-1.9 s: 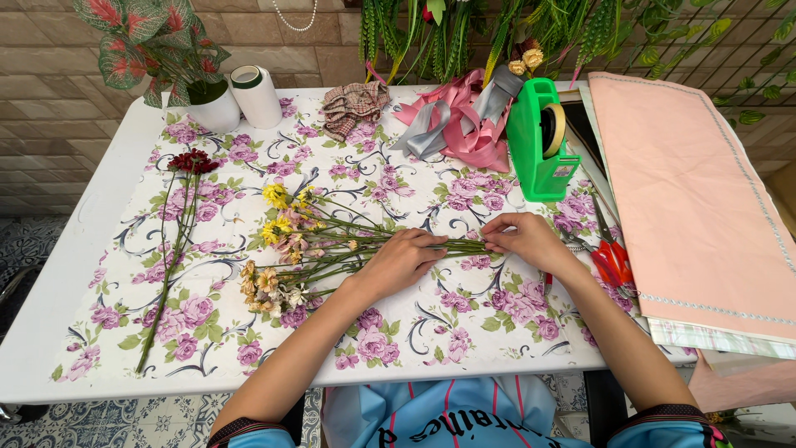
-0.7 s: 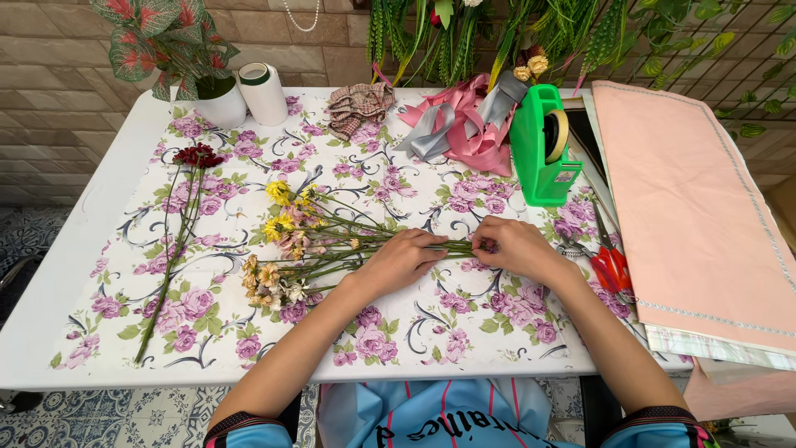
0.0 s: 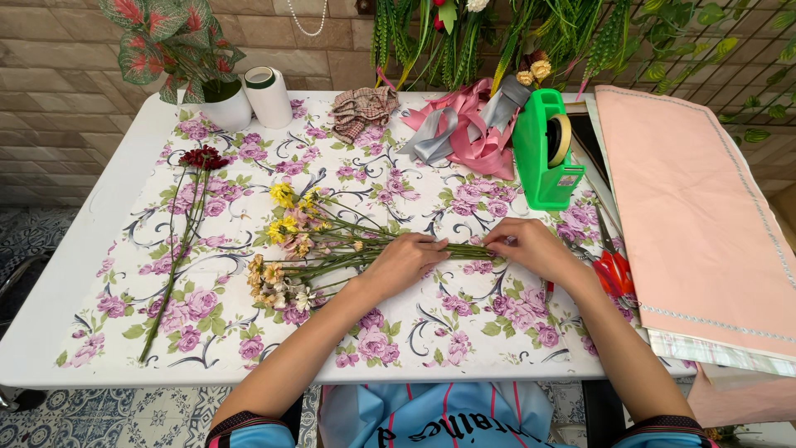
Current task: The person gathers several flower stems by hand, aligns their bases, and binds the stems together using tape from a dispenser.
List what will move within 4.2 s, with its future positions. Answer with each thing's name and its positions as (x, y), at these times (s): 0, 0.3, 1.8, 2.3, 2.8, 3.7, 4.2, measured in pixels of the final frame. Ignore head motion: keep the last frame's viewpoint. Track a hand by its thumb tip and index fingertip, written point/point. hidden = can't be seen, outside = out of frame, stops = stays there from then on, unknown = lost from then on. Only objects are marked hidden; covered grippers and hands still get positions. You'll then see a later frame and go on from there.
bunch of yellow and peach flowers: (352, 254) (350, 254) (336, 252) (338, 244) (340, 237) (360, 243) (356, 242)
dark red flower stem: (183, 244) (183, 244) (183, 244) (177, 240) (150, 244) (392, 182) (386, 204)
left hand: (435, 264)/(449, 257) (436, 262)/(449, 254) (462, 254)/(459, 244) unknown
right hand: (490, 249)/(487, 247) (485, 256)/(477, 254) (172, 313)/(178, 304) (149, 304)/(174, 289) (148, 285)/(165, 284) (460, 222)/(454, 218) (449, 230)/(444, 224)

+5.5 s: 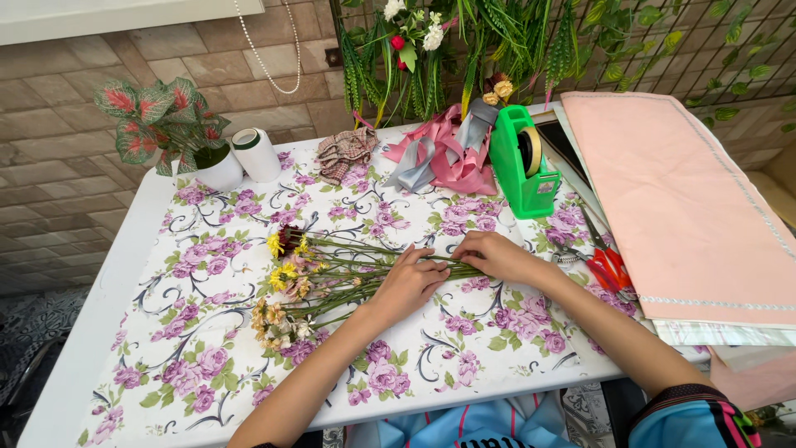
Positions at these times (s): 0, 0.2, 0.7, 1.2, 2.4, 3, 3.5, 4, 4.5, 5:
left hand: (442, 283)/(447, 278) (442, 281)/(448, 278) (441, 281)/(449, 277) (442, 281)/(448, 277) (455, 281)/(466, 270) stops
right hand: (464, 261)/(457, 259) (460, 260)/(454, 259) (479, 268)/(473, 257) (473, 275)/(470, 260) (485, 252)/(491, 233) (495, 244)/(493, 226) (497, 246)/(499, 223) (505, 246)/(503, 227) (470, 291)/(461, 261) (465, 304)/(464, 266)

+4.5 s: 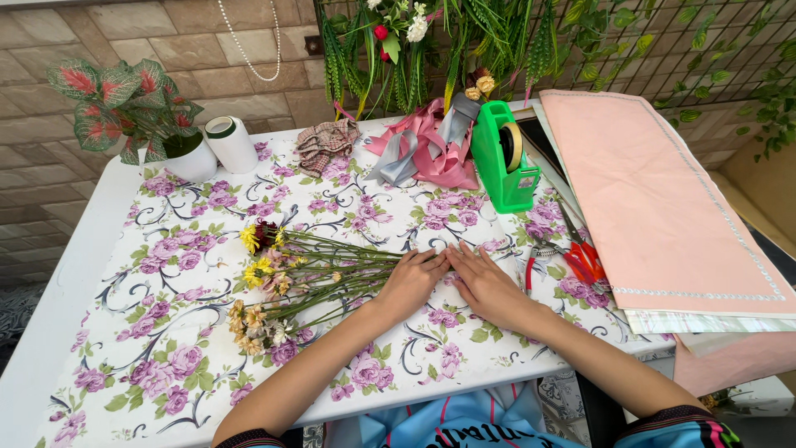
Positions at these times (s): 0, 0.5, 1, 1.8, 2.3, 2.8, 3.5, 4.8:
strip of clear tape: hidden hidden hidden hidden hidden hidden (530, 172) (522, 196)
right hand: (453, 285)/(445, 256) (448, 298)/(447, 260) (450, 290)/(455, 249) (546, 171)/(541, 163) (523, 150)/(523, 167) (527, 145)/(522, 154) (543, 179)/(535, 190) (522, 190)/(516, 205)

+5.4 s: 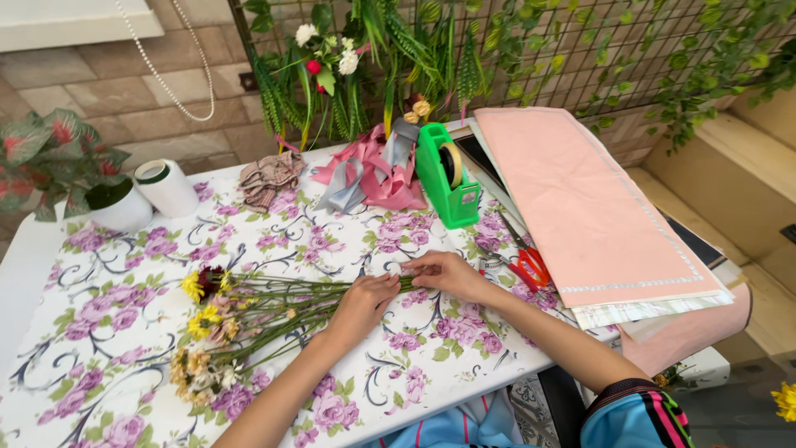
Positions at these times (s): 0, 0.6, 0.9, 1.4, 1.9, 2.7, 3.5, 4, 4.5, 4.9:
right hand: (414, 282)/(405, 263) (410, 291)/(401, 274) (411, 292)/(398, 270) (411, 281)/(400, 271) (411, 288)/(401, 277) (411, 290)/(406, 270) (411, 280)/(408, 247) (410, 282)/(409, 247) (416, 271)/(413, 254) (412, 263)/(415, 255)

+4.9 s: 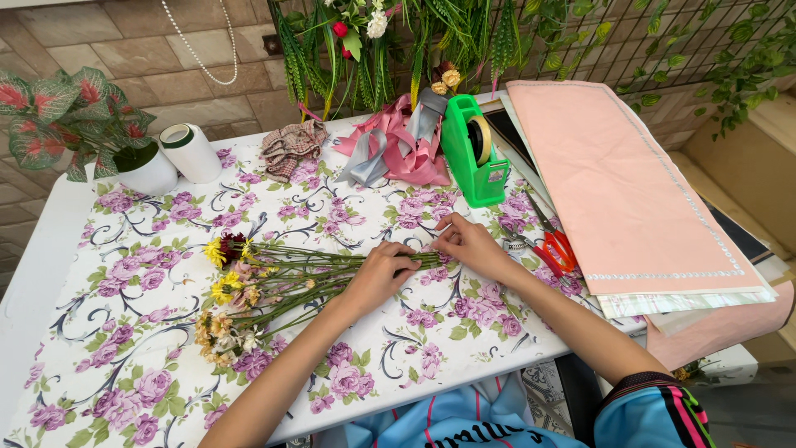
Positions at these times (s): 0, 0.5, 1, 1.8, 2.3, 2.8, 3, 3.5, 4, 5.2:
left hand: (413, 273)/(418, 271) (413, 268)/(419, 243) (415, 275)/(418, 253) (419, 275)/(417, 255) (425, 267)/(423, 257) (425, 268)/(424, 258) (426, 269)/(424, 259) (425, 268)/(424, 258) (423, 268)/(425, 256) (422, 260)/(422, 250)
right hand: (435, 239)/(439, 231) (433, 267)/(431, 238) (434, 269)/(429, 240) (433, 266)/(428, 242) (434, 263)/(437, 242) (435, 261)/(434, 246) (436, 249)/(433, 234) (431, 237)/(428, 227) (428, 245)/(430, 238) (436, 261)/(437, 266)

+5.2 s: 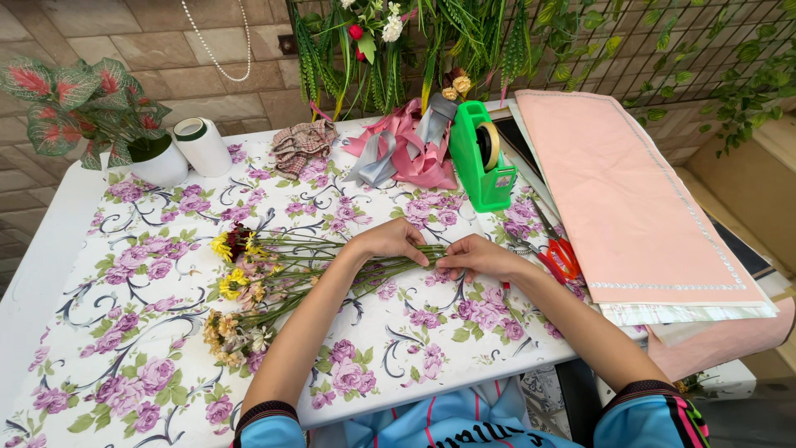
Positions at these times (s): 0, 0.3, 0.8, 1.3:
right hand: (441, 264)/(441, 269) (440, 258)/(444, 271) (442, 271)/(439, 249) (436, 262)/(435, 249)

